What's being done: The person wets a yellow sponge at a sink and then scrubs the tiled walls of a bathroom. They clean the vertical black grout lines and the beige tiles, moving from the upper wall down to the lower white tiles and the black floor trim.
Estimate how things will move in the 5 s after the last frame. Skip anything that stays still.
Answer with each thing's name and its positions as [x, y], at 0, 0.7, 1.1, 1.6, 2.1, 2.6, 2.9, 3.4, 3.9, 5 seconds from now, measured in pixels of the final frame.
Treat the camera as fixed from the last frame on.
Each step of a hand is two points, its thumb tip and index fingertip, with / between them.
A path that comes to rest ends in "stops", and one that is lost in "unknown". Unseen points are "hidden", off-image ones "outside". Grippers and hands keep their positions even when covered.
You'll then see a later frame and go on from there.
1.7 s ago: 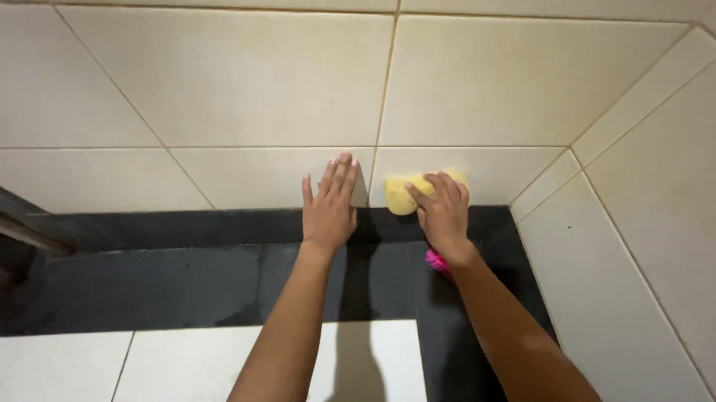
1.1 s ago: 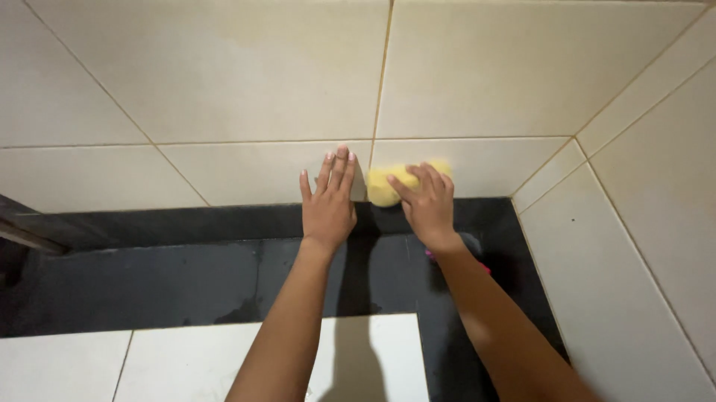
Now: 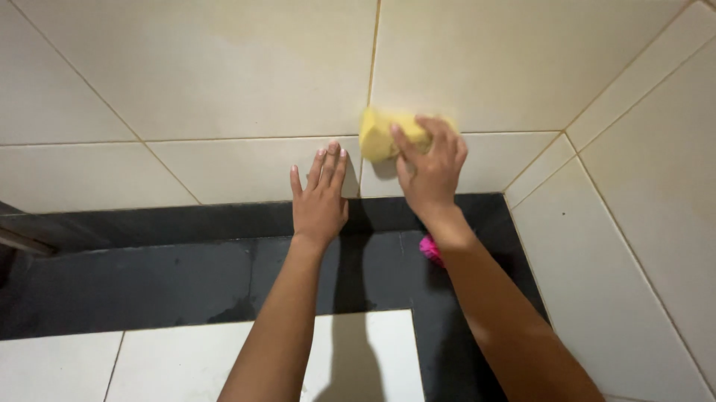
yellow sponge: [405, 134] [402, 134] [399, 177] [391, 176] [394, 146] [396, 169] [397, 157] [391, 142] [401, 199] [405, 187]
right hand: [401, 159]/[391, 128] [397, 160]/[390, 126] [398, 195]/[383, 171] [392, 195]/[375, 171] [394, 170]/[383, 139] [396, 184]/[382, 159] [394, 180]/[382, 150] [390, 165]/[378, 135] [397, 214]/[383, 192] [402, 202]/[385, 179]

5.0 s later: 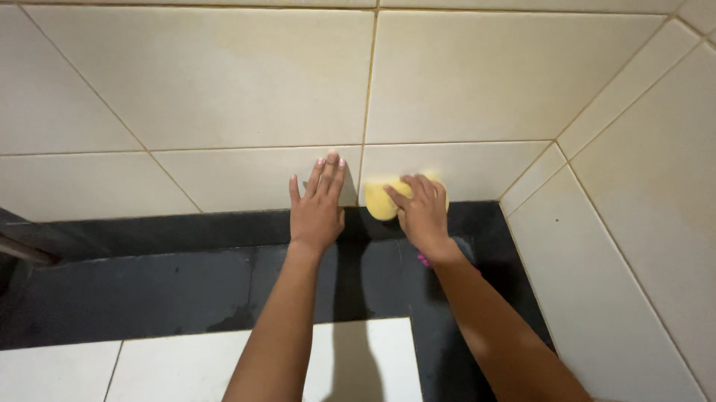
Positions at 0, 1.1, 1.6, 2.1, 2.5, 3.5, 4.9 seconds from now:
yellow sponge: [405, 197] [407, 217] [395, 156] [400, 196] [391, 151] [397, 195] [410, 161]
right hand: [401, 211]/[385, 188] [406, 229]/[389, 209] [393, 176]/[382, 148] [396, 209]/[381, 189] [390, 172]/[377, 143] [395, 211]/[380, 187] [408, 181]/[396, 154]

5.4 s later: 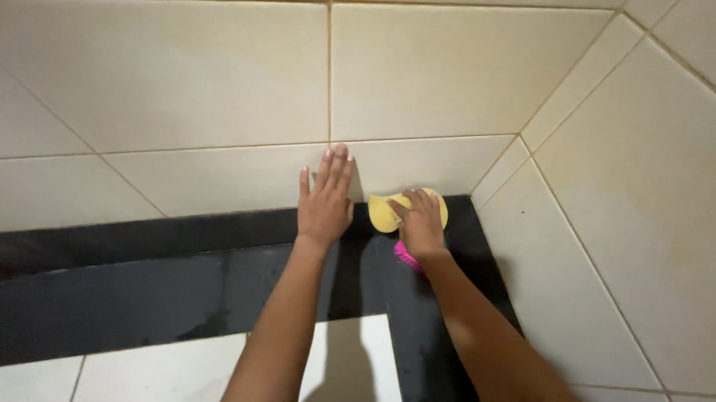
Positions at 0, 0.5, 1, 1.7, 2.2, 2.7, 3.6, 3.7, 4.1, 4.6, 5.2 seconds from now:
yellow sponge: [407, 210] [407, 211] [406, 196] [412, 183] [412, 188] [406, 177] [392, 163] [391, 147] [393, 190] [398, 193] [439, 170]
left hand: [346, 200]/[351, 155] [341, 196]/[349, 152] [342, 199]/[351, 155] [340, 194]/[346, 151] [338, 198]/[344, 155] [341, 202]/[346, 153] [330, 201]/[336, 152] [329, 199]/[334, 150] [329, 201]/[333, 151] [346, 201]/[359, 160] [384, 191]/[395, 147]
right hand: [404, 222]/[390, 202] [404, 224]/[392, 203] [402, 209]/[394, 189] [405, 200]/[398, 178] [407, 200]/[399, 181] [403, 193]/[393, 172] [389, 183]/[380, 159] [386, 170]/[380, 142] [390, 204]/[380, 183] [394, 209]/[383, 187] [433, 191]/[428, 166]

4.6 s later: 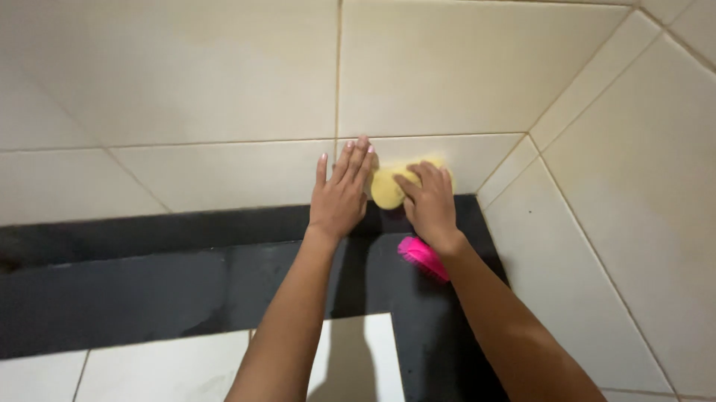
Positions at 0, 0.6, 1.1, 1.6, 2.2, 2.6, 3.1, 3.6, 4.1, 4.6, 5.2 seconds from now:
yellow sponge: [411, 183] [455, 160] [447, 195] [468, 154] [454, 120] [407, 116] [426, 102] [449, 118] [457, 128] [470, 118] [476, 128]
left hand: [357, 192]/[371, 149] [397, 181]/[409, 135] [403, 183]/[414, 136] [399, 190]/[410, 141] [383, 189]/[395, 143] [361, 148]/[343, 90] [356, 178]/[355, 125] [370, 180]/[373, 127] [375, 180]/[376, 127] [379, 179]/[386, 126] [381, 184]/[387, 131]
right hand: [407, 200]/[395, 177] [448, 181]/[443, 155] [444, 206]/[434, 189] [465, 171]/[462, 147] [453, 147]/[454, 118] [403, 142]/[404, 108] [427, 126]/[424, 93] [439, 142]/[435, 110] [452, 148]/[451, 119] [461, 145]/[464, 110] [466, 152]/[476, 117]

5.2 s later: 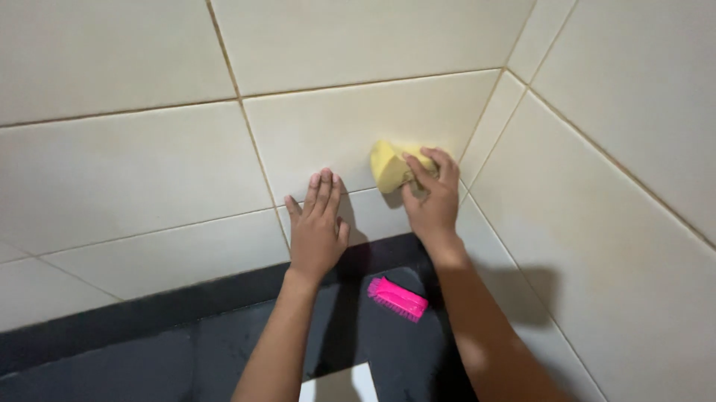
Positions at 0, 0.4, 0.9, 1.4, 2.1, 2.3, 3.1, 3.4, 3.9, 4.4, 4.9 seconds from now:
yellow sponge: [408, 165] [421, 154] [395, 160] [328, 195] [308, 228] [297, 204] [309, 217] [309, 208] [320, 206] [316, 198] [306, 196]
left hand: [340, 223]/[336, 178] [338, 224]/[334, 178] [336, 227]/[333, 180] [271, 239]/[264, 202] [260, 242]/[252, 201] [258, 242]/[251, 202] [261, 240]/[250, 202] [265, 244]/[251, 204] [261, 247]/[247, 205] [264, 248]/[248, 206] [259, 252]/[248, 206]
right hand: [406, 186]/[405, 157] [421, 176]/[421, 148] [395, 182]/[393, 154] [336, 213]/[322, 190] [313, 243]/[294, 225] [303, 223]/[287, 199] [313, 230]/[295, 212] [313, 228]/[294, 206] [323, 225]/[306, 203] [320, 216]/[303, 193] [313, 217]/[294, 191]

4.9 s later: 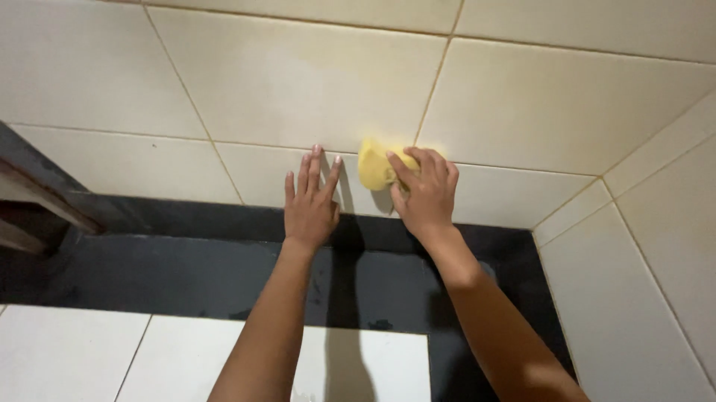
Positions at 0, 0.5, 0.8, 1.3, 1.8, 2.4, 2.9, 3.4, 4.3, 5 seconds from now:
yellow sponge: [398, 165] [384, 201] [394, 222] [416, 226] [401, 176] [384, 166] [397, 217] [377, 178] [386, 179] [387, 195]
right hand: [396, 188]/[389, 156] [384, 218]/[369, 196] [390, 237]/[376, 216] [409, 237]/[397, 218] [398, 195]/[389, 170] [381, 189]/[372, 159] [394, 231]/[380, 212] [374, 196]/[360, 171] [383, 197]/[371, 171] [384, 209]/[372, 187]

